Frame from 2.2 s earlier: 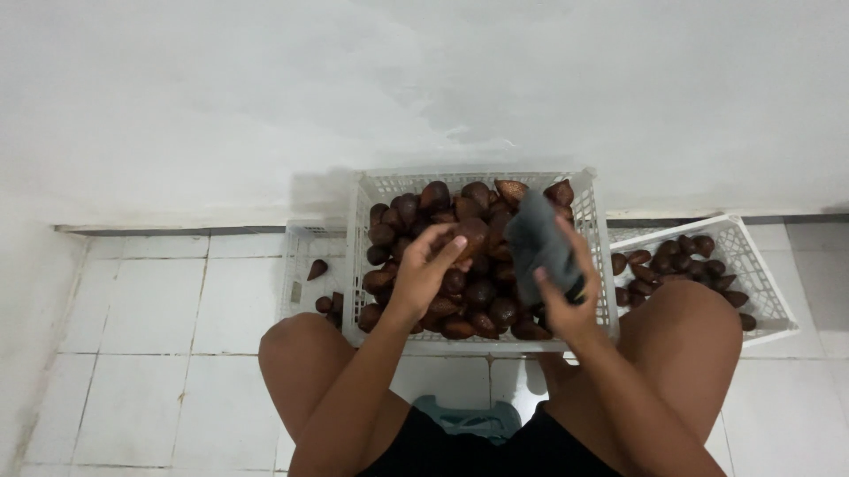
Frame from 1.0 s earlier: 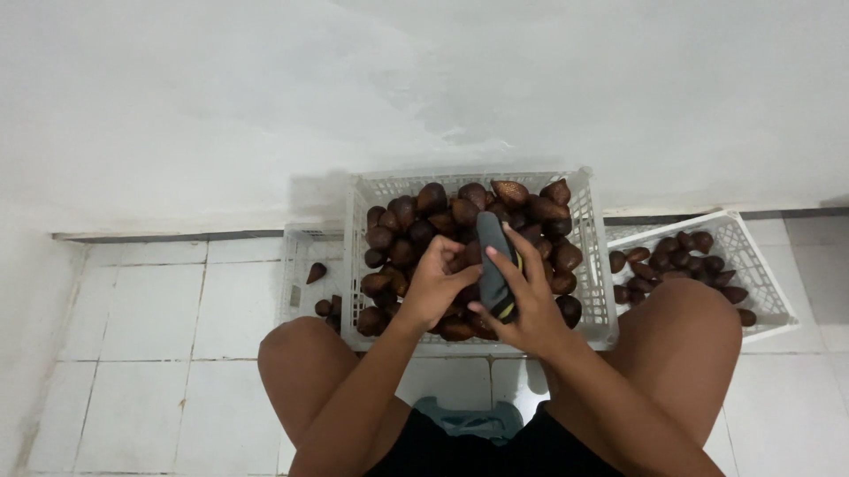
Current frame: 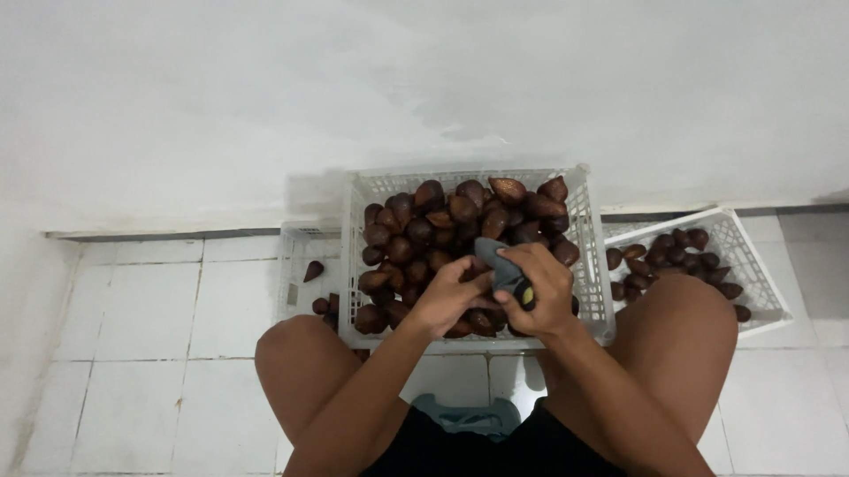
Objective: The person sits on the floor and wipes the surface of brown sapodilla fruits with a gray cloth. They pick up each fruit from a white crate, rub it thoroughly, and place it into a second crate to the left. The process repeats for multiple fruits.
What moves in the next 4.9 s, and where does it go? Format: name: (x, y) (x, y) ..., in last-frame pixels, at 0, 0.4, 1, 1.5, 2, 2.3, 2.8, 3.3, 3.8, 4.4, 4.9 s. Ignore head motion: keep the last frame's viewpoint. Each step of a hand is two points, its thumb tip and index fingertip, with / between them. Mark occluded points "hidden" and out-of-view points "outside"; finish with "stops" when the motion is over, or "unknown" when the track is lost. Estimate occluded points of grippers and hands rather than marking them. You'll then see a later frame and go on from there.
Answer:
gray cloth: (504, 268) (545, 265) (531, 256) (502, 256) (558, 238) (511, 267) (545, 246) (546, 248) (519, 251) (515, 265) (514, 251)
brown teardrop-shaped fruit: (483, 276) (512, 287) (506, 274) (494, 278) (501, 270) (491, 282) (511, 286) (514, 283) (503, 288) (506, 287) (489, 261)
left hand: (501, 273)/(501, 272) (511, 277)/(508, 279) (517, 291)/(505, 260) (498, 288)/(496, 271) (511, 290)/(494, 253) (508, 283)/(505, 268) (515, 286)/(506, 277) (522, 304)/(507, 272) (517, 300)/(507, 273) (511, 298)/(512, 278) (499, 273)/(487, 240)
right hand: (496, 295)/(500, 252) (536, 264)/(547, 250) (539, 231)/(540, 255) (507, 262)/(502, 234) (603, 243)/(571, 218) (529, 287)/(515, 250) (574, 261)/(552, 225) (558, 233)/(551, 232) (511, 238)/(518, 245) (520, 232)/(515, 238) (546, 212)/(520, 229)

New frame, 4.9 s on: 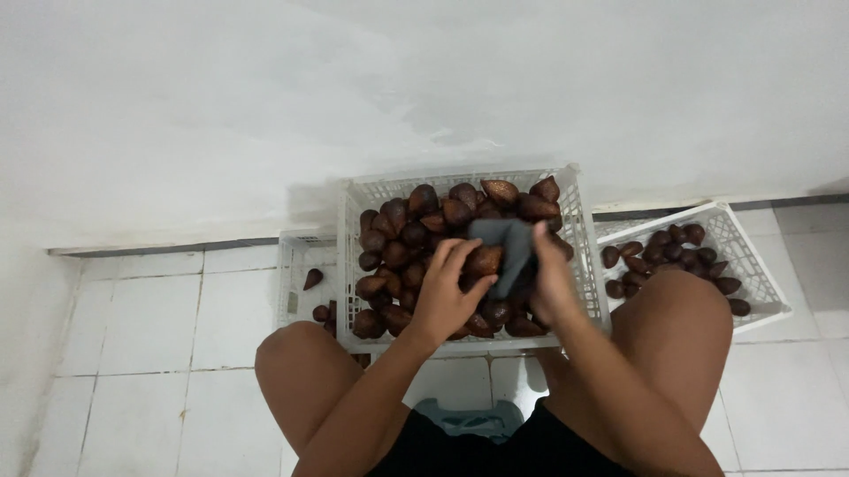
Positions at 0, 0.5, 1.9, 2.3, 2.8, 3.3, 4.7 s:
gray cloth: (508, 250) (545, 232) (554, 242) (507, 252) (515, 250) (548, 241) (533, 249)
brown teardrop-shaped fruit: (483, 261) (485, 266) (511, 285) (476, 273) (483, 272) (494, 269) (501, 276)
left hand: (494, 272)/(481, 240) (490, 277)/(487, 246) (502, 295)/(497, 274) (484, 277)/(476, 264) (497, 283)/(494, 258) (498, 285)/(496, 263) (502, 291)/(500, 265)
right hand: (538, 210)/(514, 228) (591, 200)/(570, 212) (601, 211)/(581, 234) (480, 276)/(508, 235) (498, 270)/(518, 236) (546, 244)/(569, 221) (561, 204)/(550, 231)

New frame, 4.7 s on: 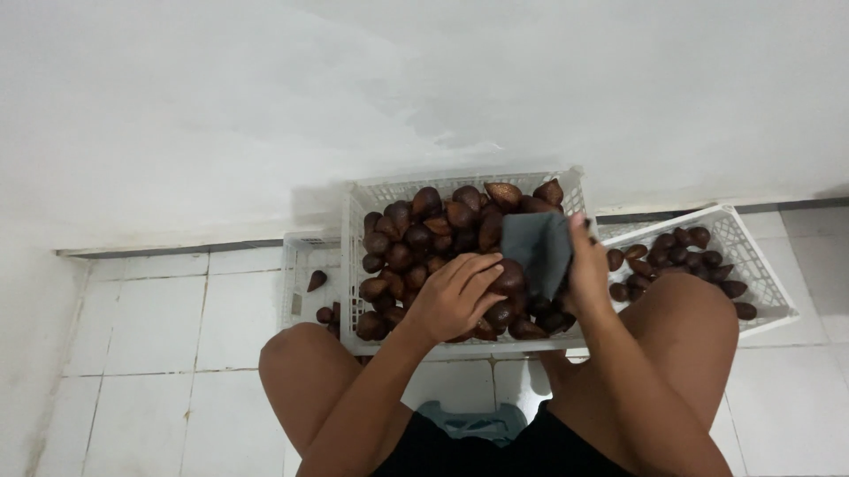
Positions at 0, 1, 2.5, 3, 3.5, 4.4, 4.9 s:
gray cloth: (537, 250) (515, 275) (516, 262) (521, 260) (507, 298) (496, 258) (522, 269)
brown teardrop-shaped fruit: (505, 277) (500, 261) (485, 276) (487, 277) (489, 295) (476, 281) (500, 291)
left hand: (506, 292)/(504, 266) (500, 278)/(497, 246) (492, 275)/(491, 272) (500, 296)/(479, 267) (490, 310)/(494, 280) (497, 296)/(478, 275) (515, 308)/(497, 283)
right hand: (565, 206)/(553, 232) (515, 238)/(512, 247) (505, 259)/(520, 239) (521, 245)/(528, 233) (502, 251)/(501, 263) (498, 279)/(503, 247) (513, 261)/(517, 255)

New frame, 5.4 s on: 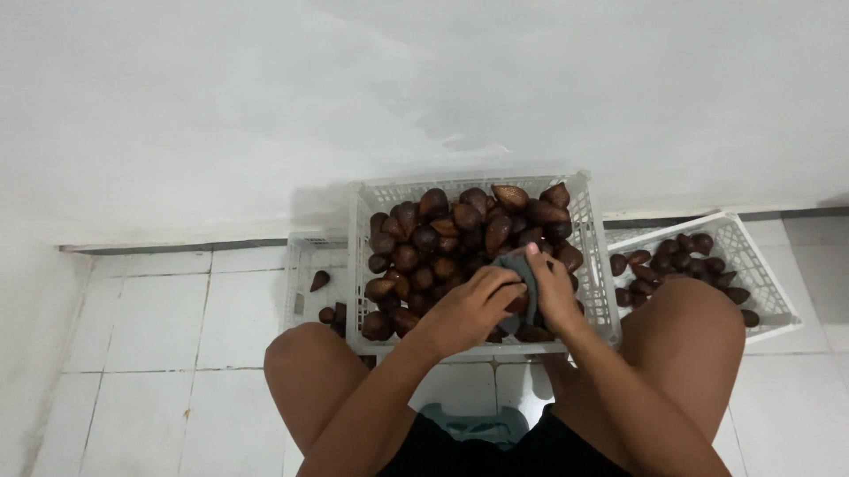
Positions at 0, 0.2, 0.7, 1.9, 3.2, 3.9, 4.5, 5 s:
gray cloth: (520, 281) (524, 286) (526, 265) (456, 308) (349, 361) (345, 332) (299, 328) (273, 343)
brown teardrop-shaped fruit: (513, 299) (514, 303) (505, 284) (404, 288) hidden hidden hidden hidden
left hand: (514, 303)/(521, 289) (518, 311)/(518, 292) (506, 298)/(505, 272) (403, 295)/(390, 270) (208, 343)/(192, 328) (247, 332)/(231, 318) (259, 334)/(239, 319) (236, 318)/(231, 311)
right hand: (521, 237)/(513, 259) (539, 244)/(526, 275) (552, 237)/(527, 236) (456, 309)/(454, 278) (325, 343)/(350, 345) (319, 317)/(326, 315) (341, 313)/(326, 300) (297, 317)/(288, 301)

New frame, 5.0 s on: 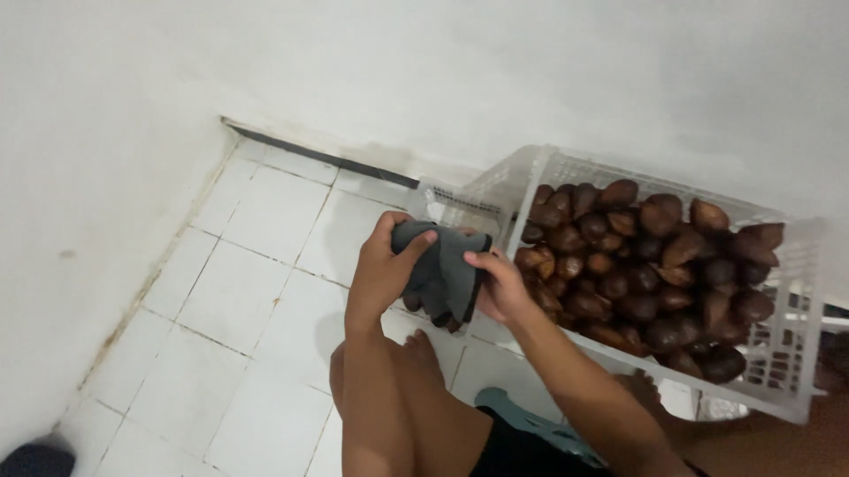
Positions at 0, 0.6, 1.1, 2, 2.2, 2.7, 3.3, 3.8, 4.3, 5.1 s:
gray cloth: (440, 268) (554, 292) (638, 339) outside outside (707, 263) (719, 280) (703, 274) (702, 299) (707, 275)
brown teardrop-shaped fruit: hidden hidden hidden (608, 278) (650, 253) (651, 266) (727, 288) (653, 286) (759, 316) (671, 277)
left hand: (437, 230)/(418, 223) (561, 254)/(549, 251) (675, 287)/(658, 283) (613, 298)/(619, 271) (646, 272)/(643, 239) (683, 277)/(688, 259) (712, 306)/(739, 272) (674, 300)/(676, 262) (748, 328)/(771, 313) (691, 296)/(683, 264)
right hand: (463, 253)/(454, 235) (533, 313)/(561, 228) (625, 347)/(616, 317) outside (814, 285)/outside (689, 285)/(711, 243) (765, 256)/(714, 261) (686, 291)/(710, 255) (708, 272)/(689, 284) (701, 283)/(721, 245)

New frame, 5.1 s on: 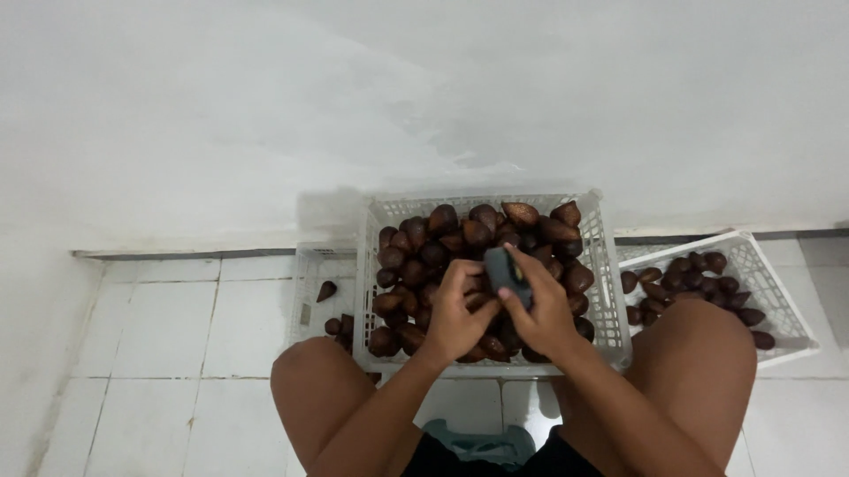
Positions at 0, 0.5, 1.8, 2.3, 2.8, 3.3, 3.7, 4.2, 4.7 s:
gray cloth: (505, 276) (537, 269) (534, 259) (526, 268) (523, 287) (501, 278) (514, 280) (537, 292) (529, 275)
brown teardrop-shaped fruit: (482, 286) (519, 295) (498, 275) (512, 298) (500, 286) (477, 288) (495, 300) (528, 307) (493, 291)
left hand: (501, 297)/(487, 272) (521, 307)/(529, 275) (488, 282)/(498, 266) (518, 311)/(517, 274) (511, 299)/(496, 274) (489, 292)/(491, 288) (508, 299)/(503, 291) (525, 318)/(531, 295) (505, 295)/(497, 285)
right hand: (504, 284)/(507, 246) (529, 255)/(531, 260) (533, 270)/(539, 242) (514, 269)/(532, 260) (529, 245)/(513, 265) (492, 298)/(500, 261) (518, 275)/(515, 263) (532, 254)/(524, 280) (536, 278)/(532, 260)

